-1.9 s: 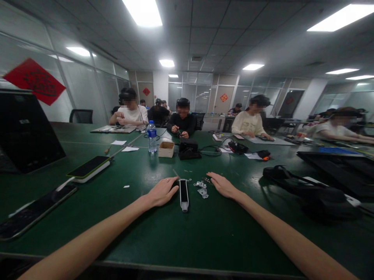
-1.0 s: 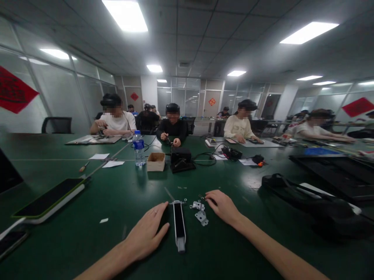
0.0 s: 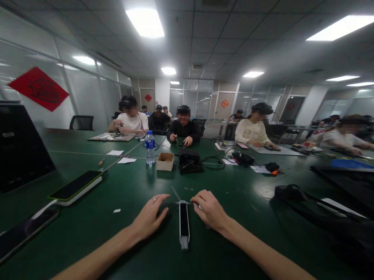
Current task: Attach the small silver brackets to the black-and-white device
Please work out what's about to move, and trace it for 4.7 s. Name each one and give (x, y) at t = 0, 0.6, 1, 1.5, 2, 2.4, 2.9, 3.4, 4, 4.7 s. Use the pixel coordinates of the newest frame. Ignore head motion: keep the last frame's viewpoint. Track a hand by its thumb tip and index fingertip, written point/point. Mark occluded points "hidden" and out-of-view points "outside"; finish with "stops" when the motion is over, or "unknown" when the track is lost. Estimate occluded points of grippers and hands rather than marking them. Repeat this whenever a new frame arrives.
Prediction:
left hand: (166, 210)/(171, 198) (175, 206)/(178, 206) (178, 204)/(178, 205) (177, 204)/(178, 206) (177, 203)/(178, 205) (176, 204)/(178, 205) (149, 218)/(153, 209) unknown
right hand: (195, 203)/(190, 202) (192, 201)/(188, 201) (193, 201)/(189, 203) (190, 204)/(188, 204) (189, 206)/(187, 203) (190, 206)/(189, 205) (200, 206)/(198, 206) (203, 212)/(201, 212) stops

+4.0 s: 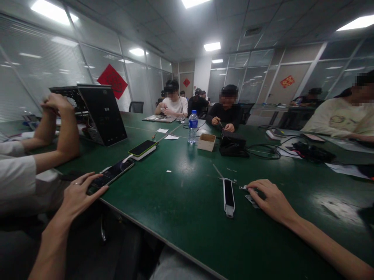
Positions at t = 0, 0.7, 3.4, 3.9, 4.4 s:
black smartphone: (111, 175) (111, 175) hidden (142, 143) hidden
left hand: (104, 184)/(101, 176) (107, 179)/(102, 167) unknown
right hand: (250, 190)/(247, 189) (250, 191)/(247, 189) (267, 185)/(263, 185) stops

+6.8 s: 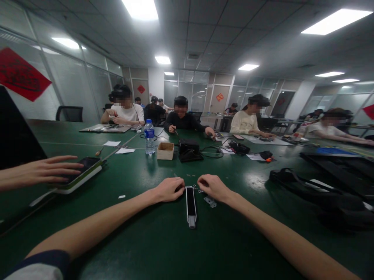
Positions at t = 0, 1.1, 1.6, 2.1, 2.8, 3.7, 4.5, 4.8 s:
left hand: (184, 189)/(183, 189) (183, 185)/(183, 182) (182, 184)/(181, 185) (183, 186)/(183, 186) (184, 187)/(184, 184) (182, 183)/(184, 180) (178, 191)/(180, 189) (179, 189)/(181, 188)
right hand: (199, 183)/(198, 184) (187, 179)/(186, 181) (185, 182)/(184, 183) (186, 183)/(184, 185) (186, 184)/(184, 186) (185, 180)/(183, 183) (194, 191)/(191, 191) (194, 190)/(190, 191)

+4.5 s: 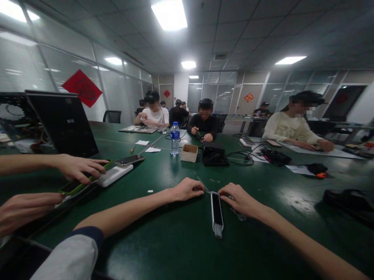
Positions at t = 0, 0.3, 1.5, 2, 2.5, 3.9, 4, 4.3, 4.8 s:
black smartphone: (129, 160) (129, 160) hidden (135, 160) (148, 158) (141, 161) stops
right hand: (220, 196)/(216, 195) (219, 195)/(215, 195) (218, 195)/(214, 194) (218, 195)/(214, 194) (219, 195)/(214, 194) (219, 195)/(215, 194) (219, 195)/(214, 194) (227, 186)/(223, 184) (238, 193)/(232, 192)

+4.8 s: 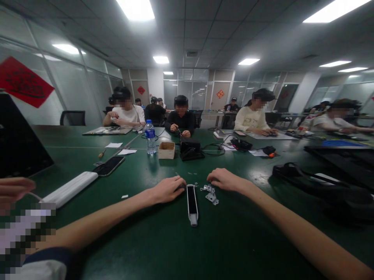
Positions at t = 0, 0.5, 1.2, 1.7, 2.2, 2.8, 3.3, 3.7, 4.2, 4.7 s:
right hand: (212, 182)/(207, 183) (219, 183)/(214, 182) (213, 181)/(214, 184) (210, 182)/(211, 183) (199, 185)/(200, 187) (198, 187)/(198, 186) (208, 182)/(206, 180) (224, 181)/(222, 183) (221, 183)/(218, 184) (223, 184)/(222, 184)

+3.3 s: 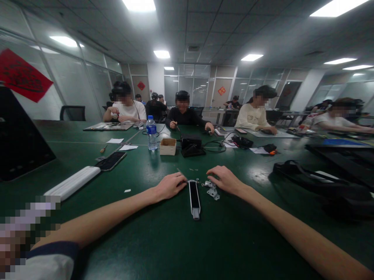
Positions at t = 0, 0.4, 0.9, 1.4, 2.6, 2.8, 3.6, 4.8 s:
right hand: (209, 178)/(207, 177) (225, 178)/(222, 180) (222, 180)/(218, 181) (223, 180)/(222, 181) (190, 186)/(191, 184) (196, 183)/(197, 182) (201, 184)/(200, 185) (200, 183)/(200, 183)

